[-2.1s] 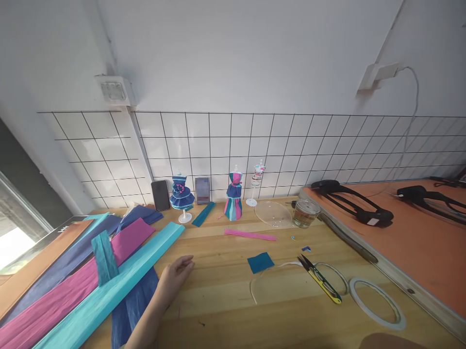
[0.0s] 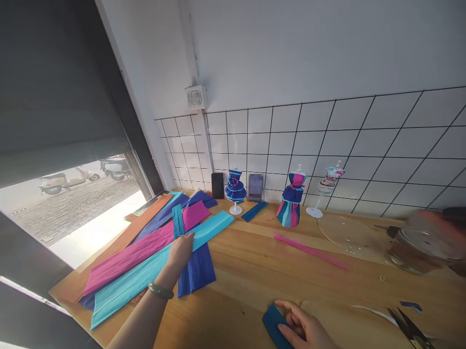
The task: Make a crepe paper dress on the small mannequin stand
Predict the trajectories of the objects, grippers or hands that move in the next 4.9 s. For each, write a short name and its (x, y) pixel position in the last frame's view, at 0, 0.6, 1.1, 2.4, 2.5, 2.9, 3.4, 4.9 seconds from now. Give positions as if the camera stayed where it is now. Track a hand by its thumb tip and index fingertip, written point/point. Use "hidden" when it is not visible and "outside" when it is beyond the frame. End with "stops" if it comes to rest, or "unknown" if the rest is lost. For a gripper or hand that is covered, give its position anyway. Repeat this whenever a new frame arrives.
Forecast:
small dark teal paper rectangle: (275, 325) (280, 323) (280, 321) hidden hidden hidden (286, 318) (278, 334)
long turquoise crepe paper sheet: (162, 262) (160, 261) (160, 255) (174, 253) stops
smooth dark teal paper strip: (253, 211) (253, 211) (253, 211) (253, 211) (255, 207) (258, 199) (263, 240) (263, 240)
left hand: (195, 240)/(195, 236) (201, 239)/(200, 242) (192, 228)/(191, 234) (258, 214)/(256, 207) unknown

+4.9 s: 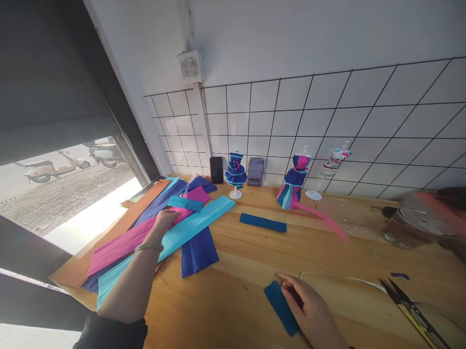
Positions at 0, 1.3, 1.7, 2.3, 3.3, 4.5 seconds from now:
small dark teal paper rectangle: (280, 306) hidden hidden (277, 306) (289, 304) (323, 314)
long turquoise crepe paper sheet: (171, 241) (171, 241) (176, 238) (158, 230) hidden (206, 257)
creased teal paper strip: (184, 204) (220, 253) (229, 235) stops
left hand: (179, 210)/(178, 209) (221, 241)/(219, 243) (188, 248)/(189, 230) (157, 226)/(161, 227) unknown

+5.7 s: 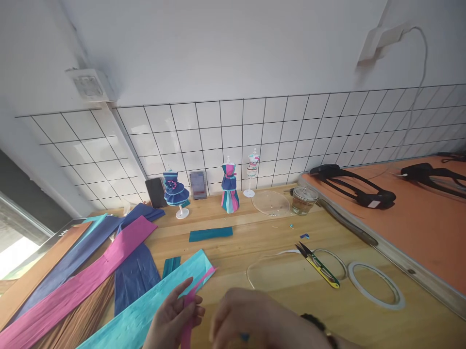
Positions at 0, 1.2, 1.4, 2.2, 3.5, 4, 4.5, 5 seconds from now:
small dark teal paper rectangle: (245, 337) (245, 337) (245, 337) (245, 337) (242, 322) (245, 330) stops
long turquoise crepe paper sheet: (149, 305) (149, 305) (149, 305) (149, 305) (149, 305) (149, 305) (146, 313) outside
narrow pink paper strip: (191, 299) (180, 308) (179, 308) (177, 312) (117, 263) (141, 276) stops
yellow and black snips: (318, 265) (318, 265) (318, 265) (318, 265) (318, 265) (312, 259) (319, 254) (323, 258)
left hand: (196, 299)/(193, 279) (188, 310)/(184, 297) (188, 310)/(185, 296) (188, 310)/(186, 298) (120, 267)/(121, 263) (117, 298)/(122, 289) (151, 311)/(147, 294) (159, 303)/(155, 285)

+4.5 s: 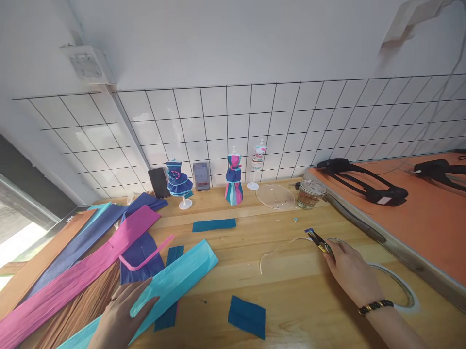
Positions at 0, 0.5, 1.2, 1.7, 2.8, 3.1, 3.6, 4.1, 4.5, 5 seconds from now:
small dark teal paper rectangle: (247, 317) (247, 318) (253, 321) (289, 297) (284, 307) stops
long turquoise crepe paper sheet: (151, 301) (92, 340) outside (158, 309) (164, 297) (154, 301) (141, 314) (136, 318) (147, 314) (157, 329)
thin white tape strip: (280, 247) (280, 247) (280, 247) (280, 247) (270, 232) (278, 242) stops
left hand: (156, 296)/(152, 280) (163, 289)/(159, 272) (166, 283)/(166, 288) (204, 274)/(209, 258) (193, 301)/(196, 283) (193, 301)/(198, 282) (193, 302)/(198, 277) (192, 303)/(195, 269) (184, 313)/(192, 299) outside
right hand: (328, 251)/(326, 244) (262, 312)/(255, 290) (262, 320)/(252, 306) (299, 293)/(289, 288) (275, 232)/(269, 222) (250, 260)/(244, 258) (242, 264)/(236, 258) (242, 264)/(244, 275) (256, 295)/(256, 304) (267, 310)/(263, 321)

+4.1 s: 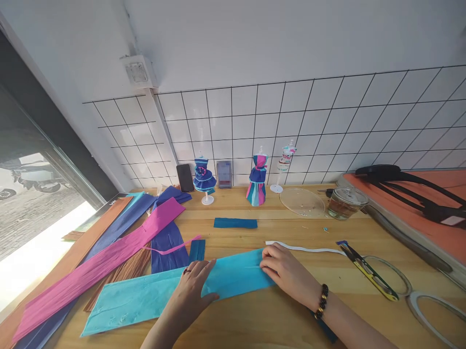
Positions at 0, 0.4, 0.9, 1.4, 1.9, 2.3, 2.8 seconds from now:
long turquoise crepe paper sheet: (178, 290) (185, 289) (185, 302) (187, 306) (186, 302) stops
left hand: (212, 293)/(216, 261) (205, 299)/(213, 288) (206, 335)/(210, 346) (212, 335)/(212, 347) (212, 325)/(212, 341) (211, 324)/(210, 338) (210, 333)/(214, 333)
right hand: (264, 265)/(265, 276) (278, 298)/(278, 307) (289, 316)/(284, 326) (293, 311)/(287, 317) (294, 305)/(287, 305) (295, 311)/(292, 319) (294, 304)/(291, 315)

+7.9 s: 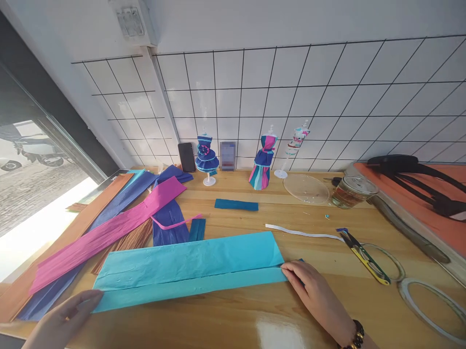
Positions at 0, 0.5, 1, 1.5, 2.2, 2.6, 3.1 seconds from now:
small dark teal paper rectangle: (301, 261) (301, 261) (308, 280) (315, 273) (316, 264) (310, 265) (256, 262)
long turquoise crepe paper sheet: (191, 271) (189, 277) (189, 278) (190, 272) (184, 257) (188, 263) (177, 262)
right hand: (286, 273)/(281, 274) (292, 292)/(289, 295) (316, 279)/(308, 268) (325, 274)/(318, 264) (325, 267)/(320, 258) (317, 269)/(314, 257) (264, 267)/(253, 250)

